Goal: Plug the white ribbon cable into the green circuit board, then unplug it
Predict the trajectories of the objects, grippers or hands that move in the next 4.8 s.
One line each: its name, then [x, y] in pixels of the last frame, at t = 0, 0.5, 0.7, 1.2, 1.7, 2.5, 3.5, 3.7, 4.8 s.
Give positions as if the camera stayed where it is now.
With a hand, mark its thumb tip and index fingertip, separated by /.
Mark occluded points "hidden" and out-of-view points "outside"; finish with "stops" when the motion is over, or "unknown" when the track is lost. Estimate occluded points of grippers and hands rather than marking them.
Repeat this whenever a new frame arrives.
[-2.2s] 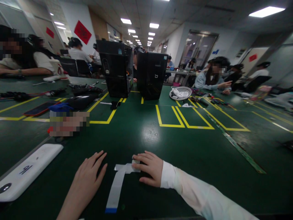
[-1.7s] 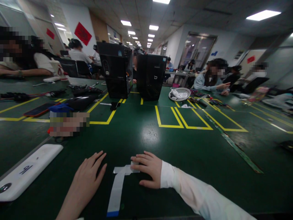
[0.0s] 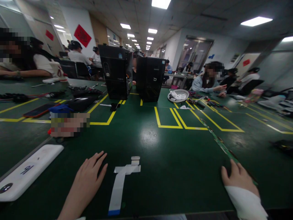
white ribbon cable with blue tip: [120, 179] [120, 179] [120, 179] [120, 179] [120, 179] [120, 179] [122, 183] [124, 179] [140, 159]
long green circuit board: [221, 145] [214, 144] [213, 145] [186, 142] [148, 140] [128, 140] [133, 141] stops
left hand: [106, 165]/[106, 154] [106, 166]/[106, 154] [107, 165]/[106, 154] [106, 165]/[105, 154] [107, 166]/[106, 154] [106, 166]/[105, 154] [125, 177]/[133, 162] [135, 175]/[142, 163] [150, 164]/[150, 151]
right hand: [224, 165]/[231, 161] [246, 158]/[255, 159] [245, 153]/[251, 156] [217, 149]/[216, 145] [176, 149]/[179, 142] [156, 152]/[154, 142] [154, 152]/[151, 144] stops

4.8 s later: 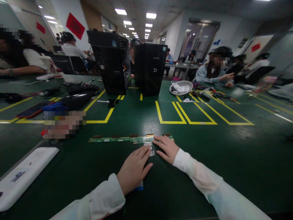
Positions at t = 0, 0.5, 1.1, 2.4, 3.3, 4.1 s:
white ribbon cable with blue tip: [141, 159] [141, 159] [140, 158] [137, 160] [137, 160] [155, 169]
long green circuit board: [131, 140] [131, 140] [131, 140] [134, 140] [134, 140] [147, 150]
left hand: [152, 164]/[152, 149] [151, 163]/[151, 150] [150, 163]/[152, 149] [133, 155]/[133, 148] [110, 167]/[108, 157] [110, 166]/[109, 156]
right hand: [157, 151]/[152, 142] [158, 152]/[152, 142] [159, 153]/[152, 141] [157, 153]/[152, 141] [150, 159]/[145, 147] [168, 167]/[161, 153]

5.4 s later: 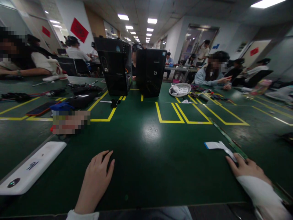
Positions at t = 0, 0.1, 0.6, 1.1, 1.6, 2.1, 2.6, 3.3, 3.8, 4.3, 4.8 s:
white ribbon cable with blue tip: [220, 145] [219, 141] [213, 130] [213, 133] [183, 130] [140, 149] [128, 163] [129, 157] stops
long green circuit board: [238, 149] [234, 143] [226, 132] [227, 132] [227, 132] [227, 132] [227, 132] [227, 132] [227, 132] [222, 134] [220, 141]
right hand: [227, 156]/[233, 155] [226, 148]/[233, 150] [219, 135]/[224, 137] [220, 136]/[223, 138] [191, 132]/[190, 128] [150, 144]/[145, 138] [142, 159]/[136, 149] [179, 128]/[181, 120] [216, 131]/[223, 133] [218, 138]/[221, 136] [224, 147]/[221, 143]

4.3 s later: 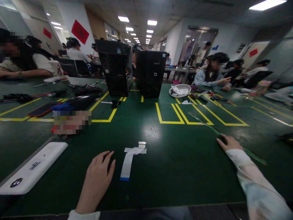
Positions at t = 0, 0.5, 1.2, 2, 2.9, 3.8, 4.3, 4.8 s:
white ribbon cable with blue tip: [129, 158] [129, 158] [129, 158] [129, 158] [129, 157] [145, 154] [146, 153] [146, 149]
long green circuit board: [221, 135] [219, 141] [193, 139] [147, 134] [142, 133] [140, 133] stops
left hand: [114, 161]/[112, 152] [114, 161]/[112, 152] [114, 161]/[112, 152] [114, 161]/[113, 152] [125, 168]/[129, 155] [153, 159]/[154, 148] [157, 155]/[157, 145] [158, 153]/[157, 142]
right hand: [217, 139]/[221, 136] [224, 148]/[221, 144] [203, 147]/[198, 141] [156, 142]/[152, 136] [161, 139]/[159, 131] [158, 142]/[156, 134] stops

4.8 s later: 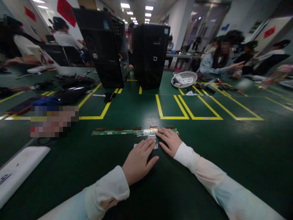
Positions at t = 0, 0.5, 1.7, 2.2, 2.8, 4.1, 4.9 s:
left hand: [158, 157]/[156, 142] [160, 157]/[157, 143] [133, 158]/[134, 145] [108, 175]/[111, 160] [117, 174]/[119, 157] [124, 172]/[125, 154] [153, 155]/[154, 142]
right hand: [159, 142]/[155, 134] [160, 143]/[155, 134] [159, 143]/[155, 133] [159, 141]/[155, 132] [152, 152]/[148, 139] [152, 151]/[148, 137] [158, 142]/[154, 133]

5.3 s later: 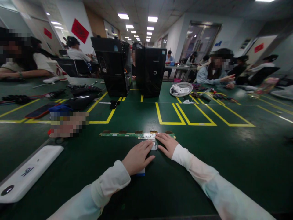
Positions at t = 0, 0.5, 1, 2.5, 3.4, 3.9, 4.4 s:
white ribbon cable with blue tip: [143, 155] [143, 154] [142, 154] [216, 156] hidden hidden [218, 137]
long green circuit board: [137, 135] [138, 135] [138, 135] [229, 151] hidden hidden [240, 138]
left hand: [155, 157]/[155, 144] [158, 154]/[156, 142] [120, 174]/[121, 157] [114, 168]/[112, 155] stops
right hand: [158, 146]/[154, 137] [157, 145]/[154, 137] [154, 150]/[149, 141] [232, 165]/[229, 157] unknown

